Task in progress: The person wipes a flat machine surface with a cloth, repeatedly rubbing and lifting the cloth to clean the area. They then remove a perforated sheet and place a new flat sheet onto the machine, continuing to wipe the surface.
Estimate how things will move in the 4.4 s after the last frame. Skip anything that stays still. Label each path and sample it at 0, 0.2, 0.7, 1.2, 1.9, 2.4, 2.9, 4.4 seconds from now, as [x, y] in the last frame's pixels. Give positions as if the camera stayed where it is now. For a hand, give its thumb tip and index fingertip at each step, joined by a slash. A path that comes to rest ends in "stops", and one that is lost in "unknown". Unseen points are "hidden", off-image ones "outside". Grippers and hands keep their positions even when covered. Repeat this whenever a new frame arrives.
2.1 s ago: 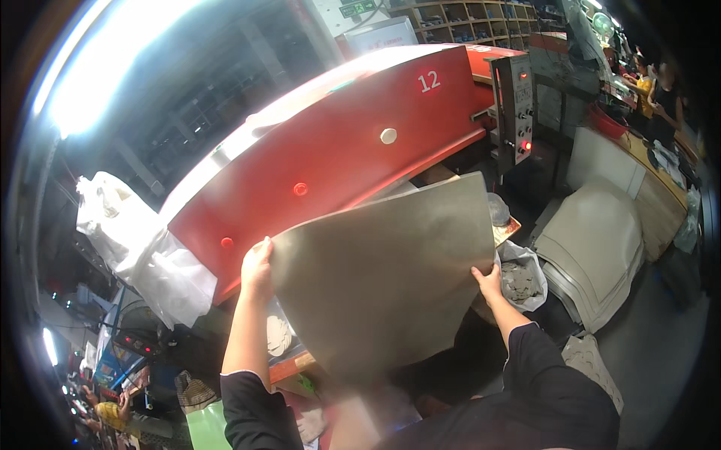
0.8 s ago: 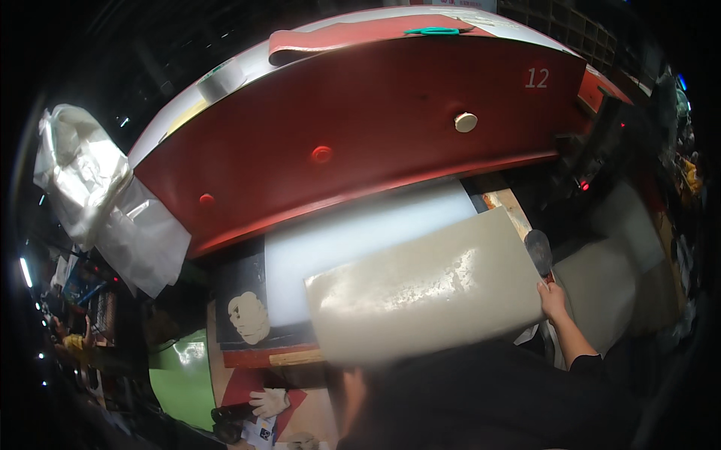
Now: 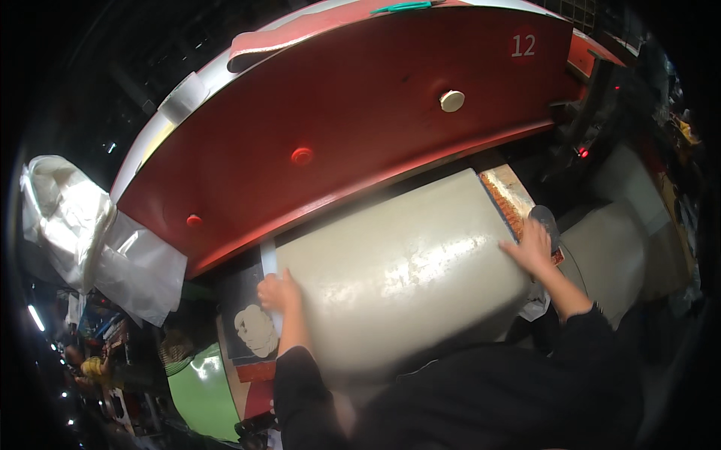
large beige sheet: [400, 276] [396, 272] [396, 265] [402, 279] [394, 263] [379, 246] [366, 251] [370, 245]
stack of beige curved cut pieces: [256, 330] [256, 330] [256, 330] [256, 330] [256, 330] [256, 330] [256, 330] [260, 344]
left hand: [285, 273]/[271, 280] [296, 325]/[275, 330] [273, 272]/[267, 283] [358, 351]/[333, 329] [361, 354]/[333, 337] [354, 319]/[328, 303] [354, 319]/[332, 308] [275, 353]/[254, 352]
right hand: [505, 238]/[525, 216] [510, 270]/[524, 268] [484, 165]/[495, 164] [466, 265]/[469, 236] [432, 268]/[432, 235] [397, 244]/[403, 213] [400, 251]/[405, 219] [265, 336]/[262, 324]

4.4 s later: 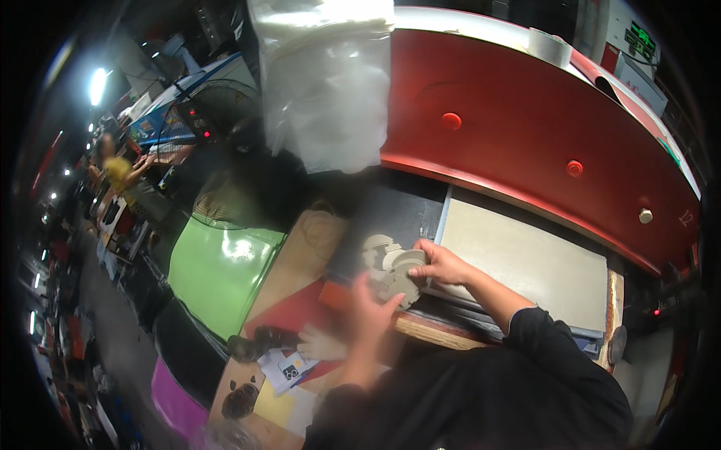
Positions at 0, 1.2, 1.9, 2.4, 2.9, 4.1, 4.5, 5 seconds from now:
stack of beige curved cut pieces: [401, 278] [493, 277] [502, 273] [504, 278] [504, 281] [504, 296] [505, 302] [512, 303]
left hand: [395, 295]/[371, 278] [390, 277]/[383, 281] [392, 280]/[387, 277] [404, 273]/[403, 267] [476, 265]/[481, 265] [499, 295]/[493, 277] [501, 301]/[492, 290] [507, 299]/[504, 291]
right hand: [410, 274]/[413, 260] [501, 285]/[504, 278] [510, 279]/[514, 273] [511, 282]/[511, 275] [513, 284]/[517, 274] [518, 294]/[515, 287] [515, 301]/[520, 292] [523, 301]/[521, 297]

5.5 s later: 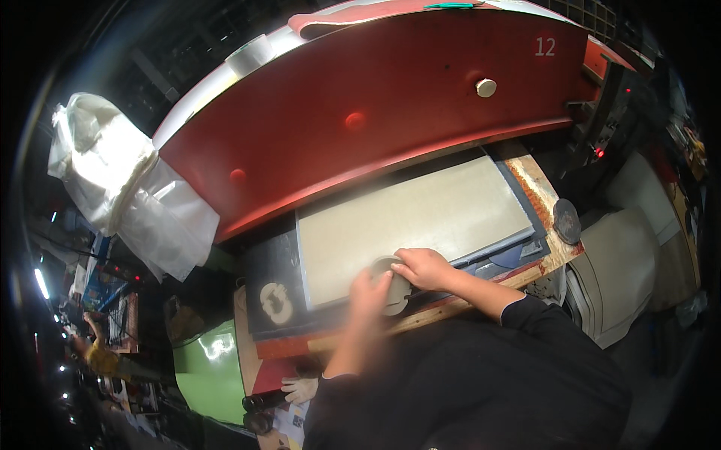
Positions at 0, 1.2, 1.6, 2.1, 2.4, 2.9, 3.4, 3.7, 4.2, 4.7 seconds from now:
stack of beige curved cut pieces: [390, 285] [394, 278] [404, 279] [423, 283] [419, 266] [382, 275] [350, 279] [341, 291] [283, 302] [282, 299]
left hand: [384, 274]/[378, 273] [380, 272]/[384, 264] [392, 267]/[390, 263] [404, 279]/[401, 269] [404, 262]/[402, 260] [375, 265]/[387, 265] [356, 270]/[372, 268] [347, 277]/[360, 279] [269, 303]/[275, 306] [268, 298]/[272, 301]
right hand: [394, 268]/[398, 260] [397, 271]/[395, 272] [400, 277]/[394, 275] [414, 268]/[415, 266] [437, 243]/[426, 250] [530, 244]/[525, 245] [597, 271]/[601, 277] [579, 248]/[583, 246] [432, 274]/[432, 264] [434, 273]/[434, 264]

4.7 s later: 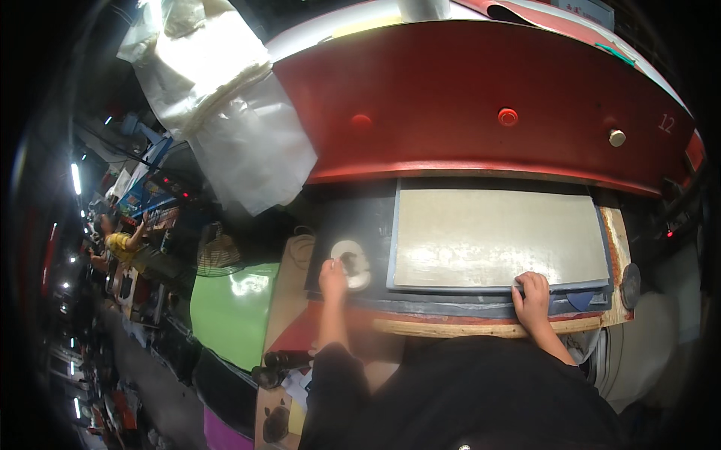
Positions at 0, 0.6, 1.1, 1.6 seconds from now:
stack of beige curved cut pieces: [350, 264] [411, 270] [410, 301] [348, 255]
left hand: [336, 259]/[338, 263] [392, 280]/[399, 274] [418, 324]/[406, 278] [373, 260]/[328, 255]
right hand: [516, 290]/[520, 282] [424, 287]/[425, 270] [421, 306]/[420, 297] [432, 279]/[433, 266]

